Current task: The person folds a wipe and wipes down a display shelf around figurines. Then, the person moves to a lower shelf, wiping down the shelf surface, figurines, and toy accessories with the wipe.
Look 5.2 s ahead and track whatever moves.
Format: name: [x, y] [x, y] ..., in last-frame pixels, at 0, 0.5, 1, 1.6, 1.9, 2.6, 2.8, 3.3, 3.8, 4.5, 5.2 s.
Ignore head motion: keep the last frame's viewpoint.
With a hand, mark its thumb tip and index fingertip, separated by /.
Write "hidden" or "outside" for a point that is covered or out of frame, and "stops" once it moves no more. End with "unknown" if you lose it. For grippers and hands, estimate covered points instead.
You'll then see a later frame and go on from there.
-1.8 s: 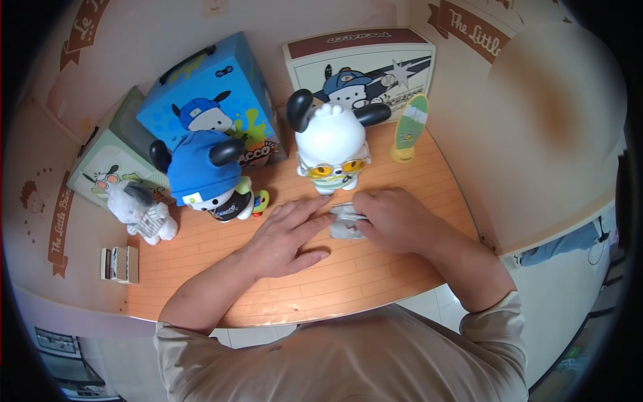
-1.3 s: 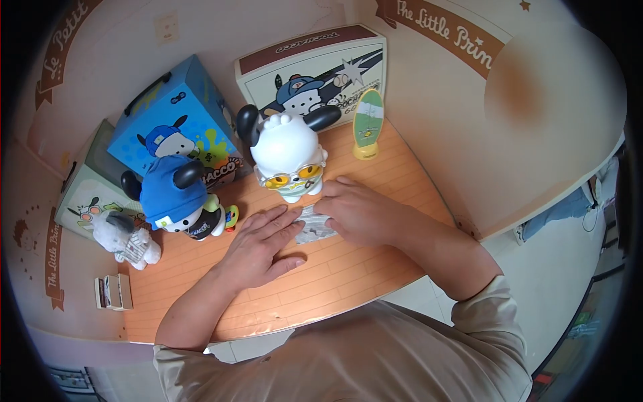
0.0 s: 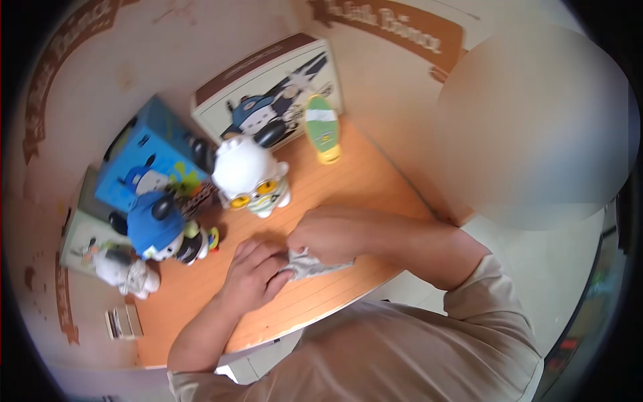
grey-white wipe: [311, 264] [311, 261] [316, 260] [307, 279] [315, 288] [371, 214] [340, 177] [355, 165] [384, 200] [404, 238] [353, 260]
left hand: [292, 271]/[286, 263] [287, 269]/[291, 255] [284, 270]/[294, 257] [293, 302]/[300, 299] [300, 318]/[306, 316] [351, 247]/[361, 238] [324, 215]/[331, 202] [345, 203]/[350, 189] [371, 243]/[377, 224] [385, 267]/[381, 264] [330, 272]/[327, 269]
right hand: [321, 247]/[318, 252] [320, 245]/[315, 249] [317, 243]/[311, 244] [328, 284]/[323, 284] [329, 297]/[321, 294] [381, 232]/[374, 216] [347, 204]/[345, 184] [361, 188]/[367, 178] [396, 224]/[401, 213] [403, 256]/[407, 252] [356, 286]/[352, 273]

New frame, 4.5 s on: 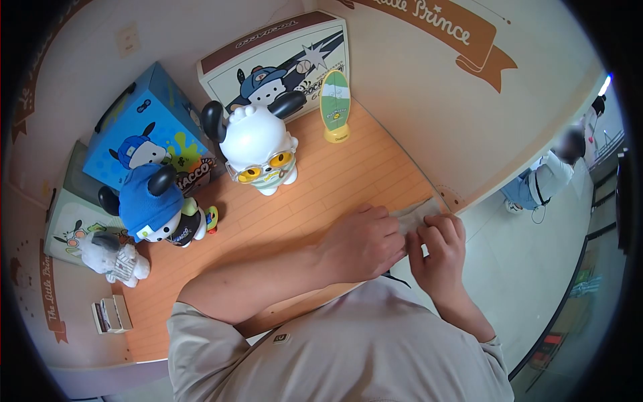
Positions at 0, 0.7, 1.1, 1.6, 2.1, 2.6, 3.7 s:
grey-white wipe: [415, 218] [366, 240] [299, 225] [285, 206] [328, 259] [319, 282] [263, 213]
left hand: [397, 247]/[393, 244] [342, 253]/[339, 249] [280, 242]/[279, 237] [271, 224]/[266, 220] [315, 293]/[305, 282] [300, 310]/[297, 298] [255, 232]/[249, 223]
right hand: [413, 237]/[417, 232] [369, 266]/[365, 253] [321, 261]/[305, 237] [306, 245]/[293, 216] [331, 290]/[338, 282] [326, 308]/[328, 302] [273, 230]/[269, 220]

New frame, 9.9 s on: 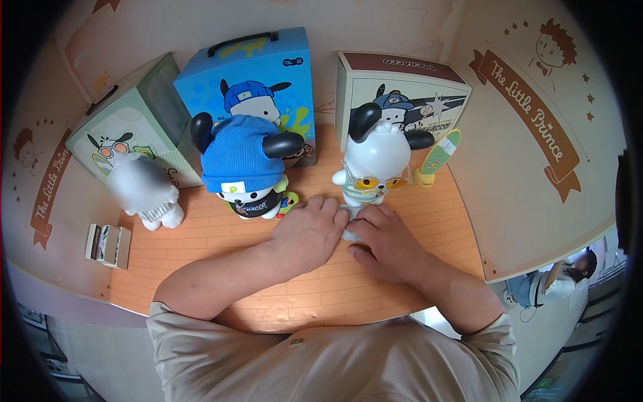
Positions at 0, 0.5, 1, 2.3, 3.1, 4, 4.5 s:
grey-white wipe: [351, 221] [350, 220] [352, 226] [358, 319] [343, 273] [343, 264] [343, 264]
left hand: [333, 227]/[335, 218] [333, 228]/[334, 218] [333, 232]/[333, 223] [326, 311]/[320, 303] [325, 276]/[322, 268] [325, 268]/[323, 257] [326, 268]/[323, 258]
right hand: [355, 248]/[353, 231] [355, 249]/[353, 231] [354, 251]/[354, 239] [364, 314]/[376, 313] [354, 277]/[354, 273] stops

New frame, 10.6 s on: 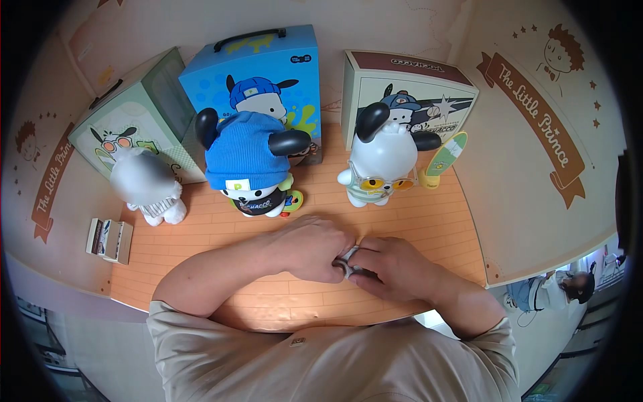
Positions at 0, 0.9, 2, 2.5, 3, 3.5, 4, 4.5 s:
grey-white wipe: [347, 262] [362, 220] [390, 257] [403, 229] [433, 271] [450, 209] [476, 273] [419, 297]
left hand: [332, 269]/[326, 260] [344, 225]/[345, 216] [369, 266]/[380, 257] [382, 246]/[393, 235] [411, 283]/[423, 277] [433, 228]/[439, 220] [461, 296]/[457, 287] [393, 314]/[398, 306]

